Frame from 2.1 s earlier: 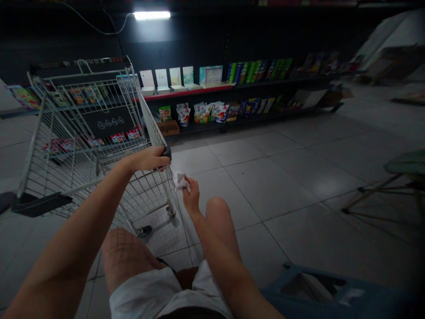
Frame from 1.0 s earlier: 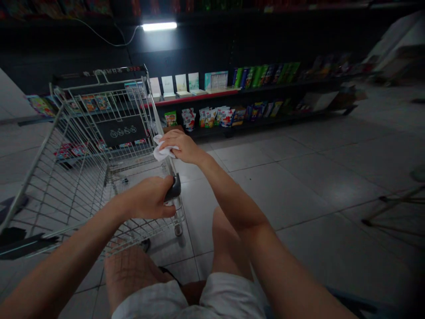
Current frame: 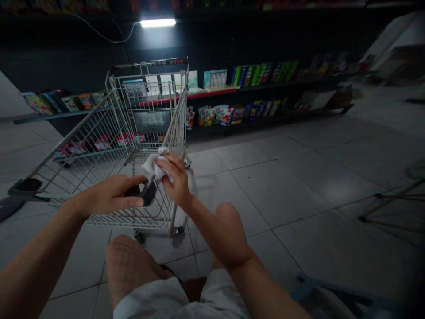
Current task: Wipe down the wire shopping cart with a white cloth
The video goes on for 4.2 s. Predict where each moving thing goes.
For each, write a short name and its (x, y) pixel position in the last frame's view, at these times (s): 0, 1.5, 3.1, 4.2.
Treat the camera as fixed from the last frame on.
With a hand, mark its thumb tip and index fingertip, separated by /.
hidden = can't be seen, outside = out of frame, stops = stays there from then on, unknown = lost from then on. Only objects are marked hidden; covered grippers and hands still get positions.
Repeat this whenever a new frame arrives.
white cloth: (155, 166) (160, 197) hidden (165, 156)
right hand: (162, 173)/(153, 164) (160, 200)/(153, 198) unknown

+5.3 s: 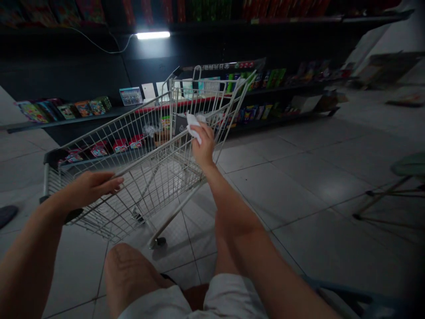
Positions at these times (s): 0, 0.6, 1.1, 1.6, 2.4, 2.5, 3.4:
white cloth: (195, 127) (154, 164) (156, 196) (164, 182) (182, 155) (185, 137) (186, 167)
left hand: (124, 179)/(118, 187) (143, 168)/(143, 178) (143, 165)/(142, 178) (144, 164)/(144, 177) (142, 165)/(144, 160) unknown
right hand: (190, 138)/(181, 130) (156, 180)/(147, 178) (162, 203)/(156, 206) unknown

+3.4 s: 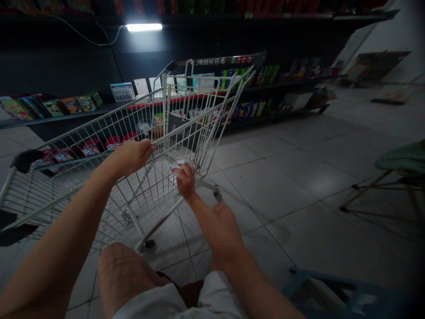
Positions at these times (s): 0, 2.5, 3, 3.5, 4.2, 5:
wire shopping cart: (143, 151) hidden (143, 162) (142, 163) (140, 162) (142, 166)
white cloth: (179, 167) (25, 241) (65, 230) (104, 219) (114, 212) (124, 191)
right hand: (177, 174)/(172, 170) (14, 249)/(3, 259) unknown

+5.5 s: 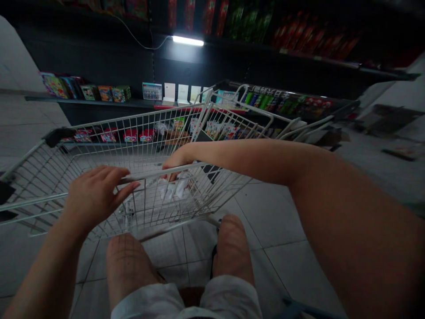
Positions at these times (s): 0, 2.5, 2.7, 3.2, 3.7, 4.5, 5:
wire shopping cart: (156, 164) (157, 160) (158, 158) (161, 159) (154, 157) (151, 151) (156, 144)
white cloth: (173, 188) (227, 152) (314, 119) (291, 137) (260, 134) (191, 204) (183, 192)
left hand: (135, 185)/(125, 176) (138, 176)/(131, 178) (181, 173)/(174, 163) (240, 161)/(231, 164) (235, 145)/(219, 155) (217, 139)/(207, 148) (216, 139)/(206, 148)
right hand: (162, 162)/(165, 160) (240, 154)/(226, 156) (310, 134)/(292, 116) (290, 150)/(276, 139) (260, 147)/(249, 132) (193, 203)/(188, 202) (182, 199)/(177, 194)

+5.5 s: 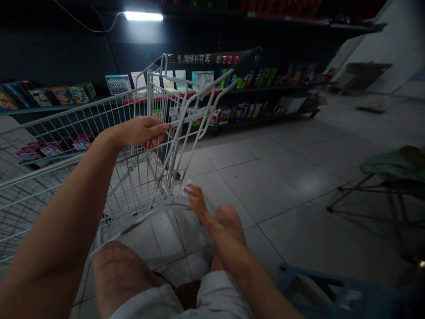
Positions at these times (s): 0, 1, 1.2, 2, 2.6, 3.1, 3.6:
wire shopping cart: (126, 146) (109, 148) (115, 148) (113, 144) (76, 149) (70, 150) (48, 154)
white cloth: (187, 188) (229, 75) (226, 92) (227, 105) (118, 88) (117, 79) (119, 182)
left hand: (168, 128)/(162, 141) (186, 114)/(174, 124) (202, 100)/(184, 118) (168, 113)/(160, 131) (110, 125)/(112, 142) (70, 140)/(77, 157) outside/(70, 105)
right hand: (192, 195)/(190, 187) (223, 101)/(217, 77) (225, 112)/(213, 96) (231, 105)/(225, 92) (133, 95)/(119, 95) (126, 96)/(116, 91) (126, 188)/(110, 183)

